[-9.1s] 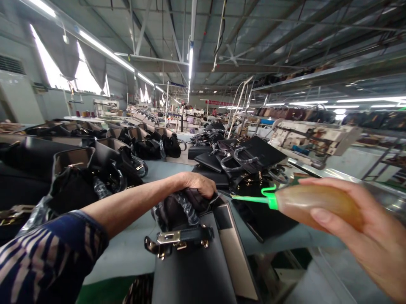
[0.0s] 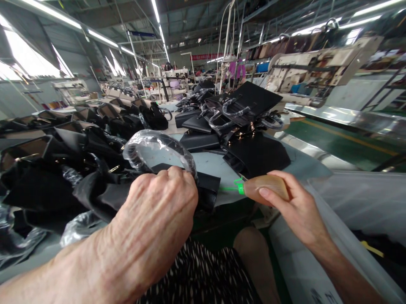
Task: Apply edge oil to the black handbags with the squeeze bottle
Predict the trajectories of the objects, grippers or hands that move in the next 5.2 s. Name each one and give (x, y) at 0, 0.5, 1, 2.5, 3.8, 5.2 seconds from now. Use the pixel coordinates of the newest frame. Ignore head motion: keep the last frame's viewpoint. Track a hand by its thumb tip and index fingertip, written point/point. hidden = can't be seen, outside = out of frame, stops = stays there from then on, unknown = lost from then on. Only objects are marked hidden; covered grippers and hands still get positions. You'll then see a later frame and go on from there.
squeeze bottle with green nozzle: (261, 188) (260, 194) (259, 198) (257, 209) (258, 221) hidden
black handbag with plastic-wrapped handles: hidden (189, 191) (179, 198) (172, 210) (174, 207) (173, 206)
right hand: (262, 187)/(268, 176) (259, 192)/(264, 180) (260, 196)/(264, 185) (257, 200)/(257, 195) (258, 211)/(256, 202) unknown

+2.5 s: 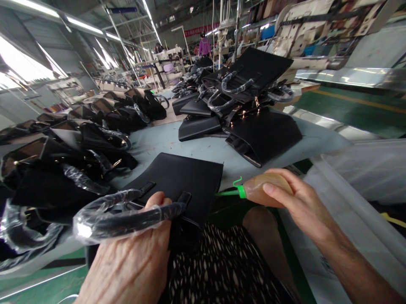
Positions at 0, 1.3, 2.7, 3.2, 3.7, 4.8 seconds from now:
squeeze bottle with green nozzle: (265, 190) (265, 202) hidden hidden (283, 220) (277, 184)
black handbag with plastic-wrapped handles: (173, 198) (173, 196) (173, 194) (173, 192) (173, 190) (172, 184)
left hand: (147, 235)/(174, 200) (148, 229)/(175, 197) (146, 228)/(171, 198) (145, 230)/(169, 207) (144, 229)/(169, 208) (150, 211)/(171, 192)
right hand: (264, 181)/(264, 176) (265, 192)/(263, 183) unknown

